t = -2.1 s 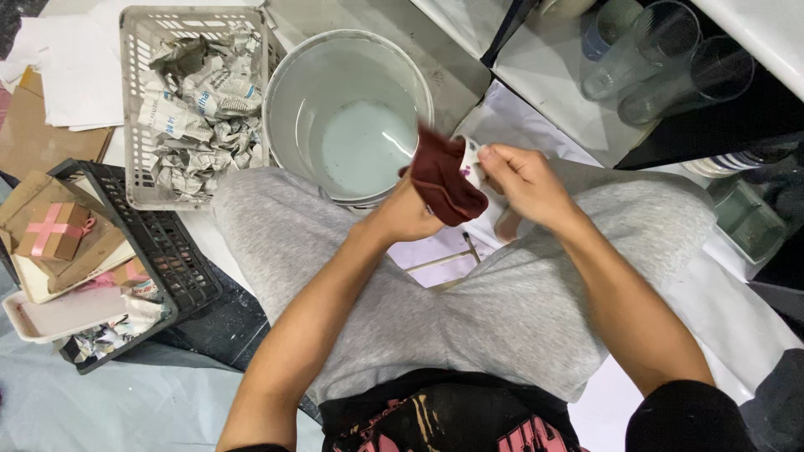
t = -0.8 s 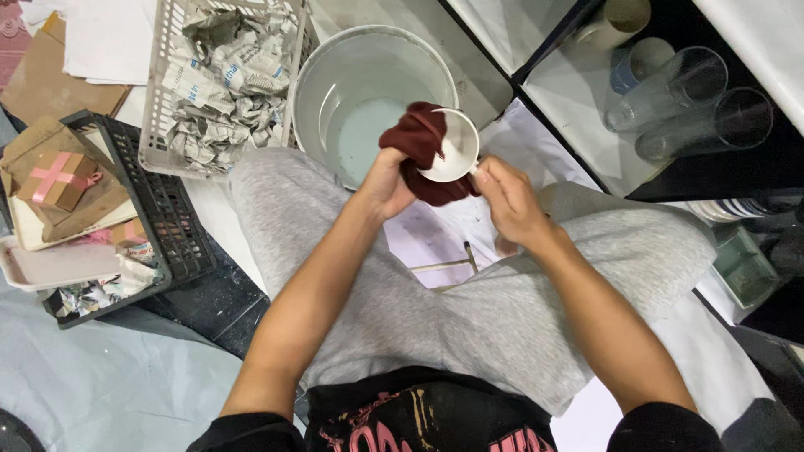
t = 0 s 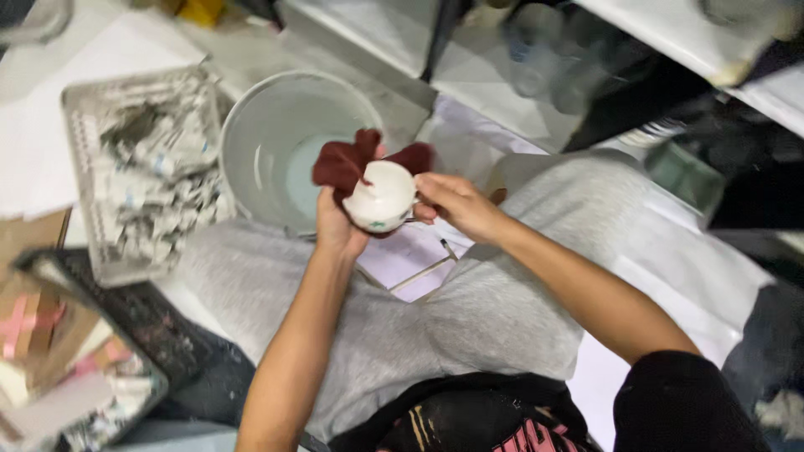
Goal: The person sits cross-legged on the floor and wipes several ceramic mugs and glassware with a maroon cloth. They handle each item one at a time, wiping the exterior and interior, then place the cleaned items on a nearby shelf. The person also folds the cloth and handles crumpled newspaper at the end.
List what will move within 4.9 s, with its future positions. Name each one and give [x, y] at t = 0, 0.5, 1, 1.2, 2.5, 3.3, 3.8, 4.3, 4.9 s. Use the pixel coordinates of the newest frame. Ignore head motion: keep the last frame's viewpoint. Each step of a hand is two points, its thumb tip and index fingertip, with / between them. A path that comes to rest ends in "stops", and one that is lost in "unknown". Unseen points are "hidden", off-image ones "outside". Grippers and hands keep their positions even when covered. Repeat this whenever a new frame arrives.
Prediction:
maroon cloth: [352, 163] [419, 187] [473, 221] [471, 205] [388, 158] [283, 136] [221, 167] [190, 158] [123, 201]
white teacup with colorful pattern: [381, 196] [498, 174] [568, 200] [576, 145] [481, 37] [450, 48] stops
blue and white checkered cup: hidden hidden hidden hidden hidden hidden hidden outside [257, 141]
left hand: [335, 161]/[360, 136] [432, 194]/[439, 175] [488, 225]/[491, 203] [460, 188]/[465, 168] [386, 149]/[400, 135] [294, 157]/[282, 130] [242, 156]/[221, 115] [175, 198]/[170, 161] [78, 218]/[77, 172]
right hand: [421, 178]/[406, 200] [456, 220]/[471, 217] [520, 247]/[549, 247] [555, 186]/[555, 207] [461, 53]/[449, 65] [318, 76]/[315, 62] unknown

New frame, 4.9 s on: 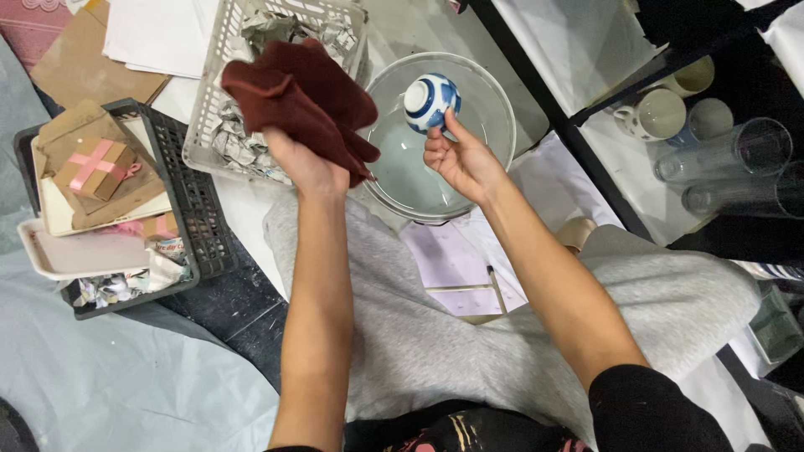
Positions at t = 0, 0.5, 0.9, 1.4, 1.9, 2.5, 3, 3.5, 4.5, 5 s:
maroon cloth: [304, 105] [384, 115] [436, 137] [473, 153] [491, 188] [509, 186] [503, 196] [512, 187] [505, 185] [481, 171]
blue and white checkered cup: [431, 103] [452, 102] [468, 149] [498, 168] [534, 185] [543, 215] [550, 216] [562, 211] [525, 162] [516, 169]
left hand: [263, 104]/[278, 58] [354, 87]/[381, 74] [436, 126]/[457, 125] [480, 172]/[493, 152] [498, 187]/[514, 171] [509, 217]/[529, 190] [508, 210]/[523, 199] [531, 211]/[537, 197] [508, 172]/[528, 165] [499, 178]/[511, 156]
right hand: [451, 107]/[437, 123] [475, 112]/[459, 127] [469, 193]/[475, 173] [556, 196]/[543, 196] [516, 246]/[580, 168] [529, 255]/[562, 182] [511, 262]/[599, 188] [556, 238]/[602, 157] [496, 256]/[504, 204] [533, 225]/[562, 167]

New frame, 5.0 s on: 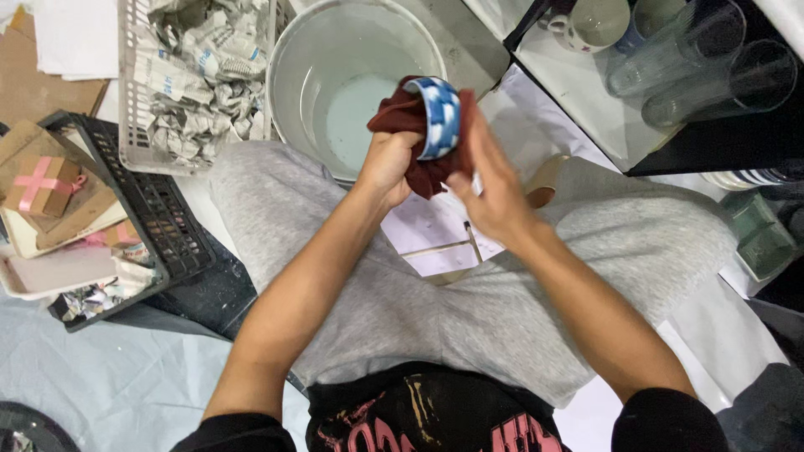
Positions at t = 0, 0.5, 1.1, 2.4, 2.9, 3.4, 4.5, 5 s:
maroon cloth: [408, 128] [430, 127] [442, 168] [430, 145] [427, 142] [430, 151] [438, 162] [436, 168]
blue and white checkered cup: [435, 118] [475, 136] [465, 178] [466, 138] [461, 134] [455, 160] [460, 158] [453, 139]
left hand: [428, 132]/[437, 107] [452, 163]/[455, 137] [450, 182]/[459, 171] [452, 150]/[453, 115] [446, 149]/[443, 117] [442, 166]/[450, 134] [452, 178]/[455, 147] [444, 155]/[449, 136]
right hand: [447, 172]/[474, 107] [477, 139]/[492, 93] [476, 160]/[461, 134] [480, 155]/[495, 98] [469, 145]/[489, 90] [472, 172]/[459, 117] [480, 164]/[487, 157] [459, 155]/[458, 156]

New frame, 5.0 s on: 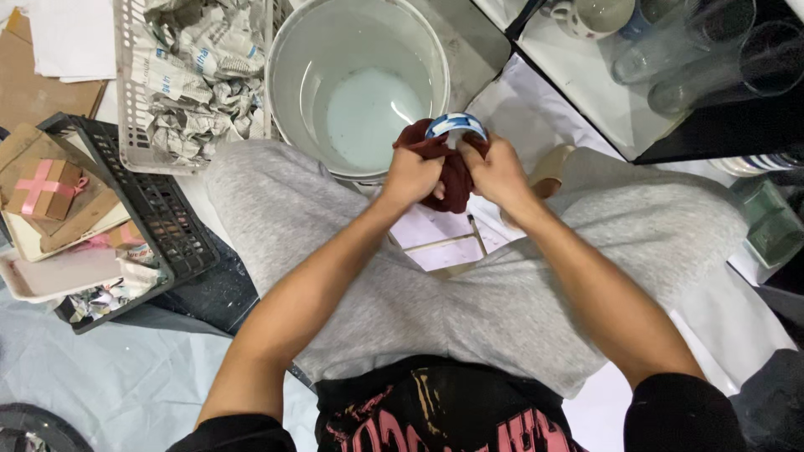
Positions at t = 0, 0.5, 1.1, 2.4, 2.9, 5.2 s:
maroon cloth: [440, 163] [439, 152] [455, 151] [447, 166] [462, 151] [439, 139]
blue and white checkered cup: [456, 133] [455, 127] [460, 122] [475, 143] [596, 84] hidden
left hand: [447, 150]/[452, 130] [450, 150]/[453, 133] [456, 130]/[461, 106] [455, 166]/[469, 121] [412, 110]/[465, 106] [438, 114]/[449, 116]
right hand: [463, 149]/[462, 151] [468, 139]/[471, 115] [479, 145]/[485, 118] [486, 161]/[490, 125] [621, 112]/[631, 73] outside

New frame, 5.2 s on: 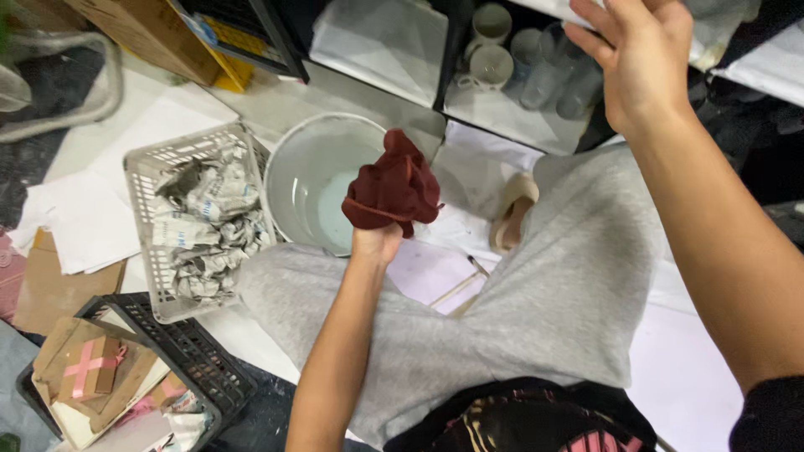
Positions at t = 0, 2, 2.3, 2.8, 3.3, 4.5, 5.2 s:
maroon cloth: [393, 188] [270, 213] [348, 210] [331, 209] [334, 190] [302, 191] [313, 199]
small clear stemmed glass: hidden hidden [313, 147] [369, 187] [365, 152] [343, 163] [356, 147]
left hand: [384, 170]/[394, 169] [318, 171]/[314, 165] [381, 198]/[387, 187] [317, 178]/[337, 167] [327, 158]/[343, 147] [289, 162]/[297, 132] [359, 200]/[360, 192]

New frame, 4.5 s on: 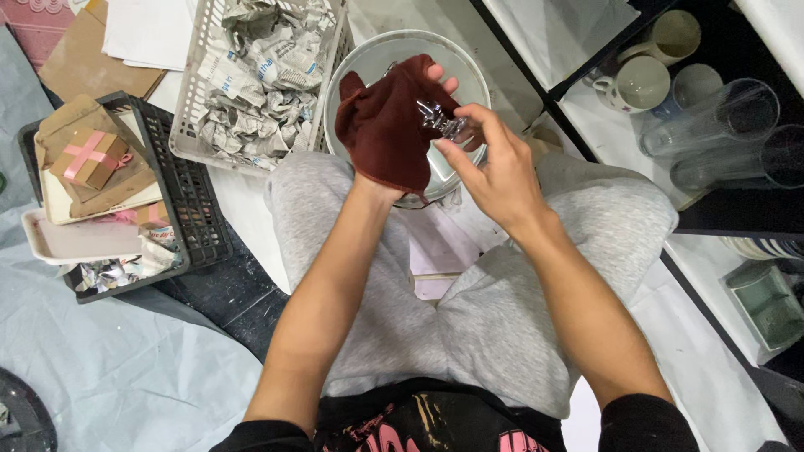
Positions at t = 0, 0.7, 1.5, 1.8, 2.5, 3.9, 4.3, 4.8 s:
maroon cloth: [389, 126] [399, 143] [403, 146] [402, 144] [392, 145] [419, 145] [417, 135] [423, 135]
small clear stemmed glass: [447, 124] [472, 117] [470, 130] [472, 137] [457, 135] [454, 143] [468, 139] [463, 112]
left hand: [395, 91]/[419, 64] [440, 169]/[449, 164] [445, 165]/[457, 130] [448, 152]/[453, 133] [426, 169]/[424, 141] [460, 163]/[438, 123] [424, 116]/[431, 104] [443, 137]/[437, 88]
right hand: [442, 146]/[461, 109] [501, 144]/[512, 98] [500, 143]/[496, 119] [511, 116]/[490, 148] [479, 152]/[479, 146] [483, 152]/[465, 144] [463, 165]/[475, 132] [488, 146]/[479, 126]

